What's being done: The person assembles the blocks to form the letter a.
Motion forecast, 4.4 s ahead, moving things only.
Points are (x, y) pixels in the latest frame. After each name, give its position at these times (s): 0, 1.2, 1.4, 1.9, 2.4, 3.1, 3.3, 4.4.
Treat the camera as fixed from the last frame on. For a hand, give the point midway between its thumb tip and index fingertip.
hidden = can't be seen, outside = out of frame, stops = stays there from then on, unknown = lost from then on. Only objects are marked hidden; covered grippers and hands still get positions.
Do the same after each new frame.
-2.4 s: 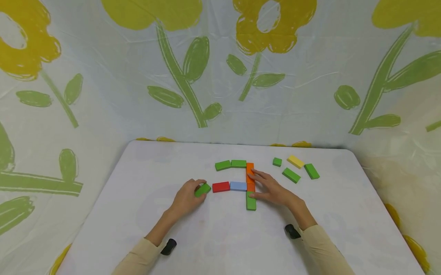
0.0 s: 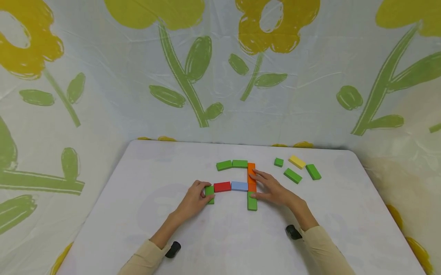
green rectangular block: (293, 176) (293, 176) (293, 176) (293, 176) (293, 176) (293, 176) (292, 175) (286, 183)

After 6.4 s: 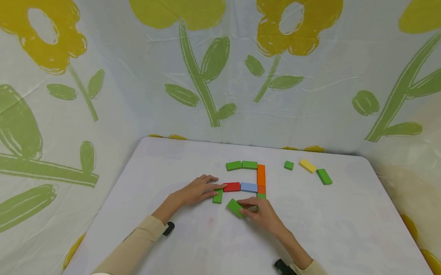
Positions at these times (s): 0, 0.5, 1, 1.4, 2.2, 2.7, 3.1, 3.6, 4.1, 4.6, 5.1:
green rectangular block: (236, 209) (228, 213) (225, 214) (224, 214) stops
right hand: (239, 209) (231, 213) (228, 215) (225, 216) (223, 216) (224, 216) (223, 216) (230, 208) (259, 185) (284, 171) (303, 162)

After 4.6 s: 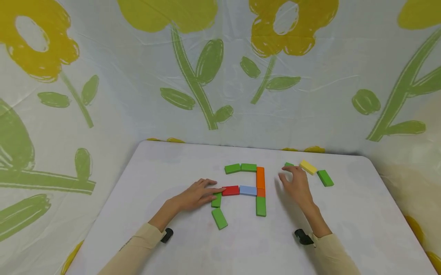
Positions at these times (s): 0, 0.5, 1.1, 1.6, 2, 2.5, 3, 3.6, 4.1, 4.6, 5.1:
yellow rectangular block: (308, 167) (308, 167) (305, 164) (304, 167) (305, 172) (296, 178) (280, 188) (261, 200) (247, 212) (243, 224) (242, 224)
left hand: (220, 195) (219, 195) (219, 195) (219, 195) (219, 195) (220, 195) (221, 197) (224, 204) stops
right hand: (283, 173) (302, 163) (308, 164) (309, 166) (309, 170) (299, 177) (282, 185) (262, 199) (248, 211) (241, 223) (239, 226)

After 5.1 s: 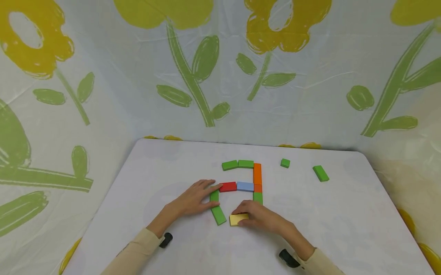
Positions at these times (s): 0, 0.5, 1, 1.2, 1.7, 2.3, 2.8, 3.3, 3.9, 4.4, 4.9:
left hand: (221, 197) (222, 200) (223, 199) (223, 199) (225, 221) (226, 208) (219, 194) stops
right hand: (236, 222) (234, 228) (235, 226) (235, 226) (236, 227) (246, 212) (257, 207) (256, 205) (273, 182) (288, 165) (287, 162)

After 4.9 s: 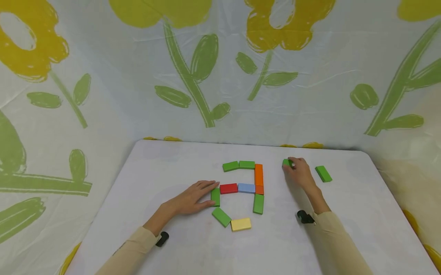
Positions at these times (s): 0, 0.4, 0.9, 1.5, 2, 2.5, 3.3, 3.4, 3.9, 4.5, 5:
small green square block: (287, 163) (286, 166) (285, 171) (282, 185) (274, 201) (266, 214) (259, 222) (259, 222) (257, 219) stops
right hand: (289, 163) (288, 167) (290, 172) (287, 184) (279, 201) (270, 216) (264, 222) (264, 222) (262, 221) (274, 207) (306, 179)

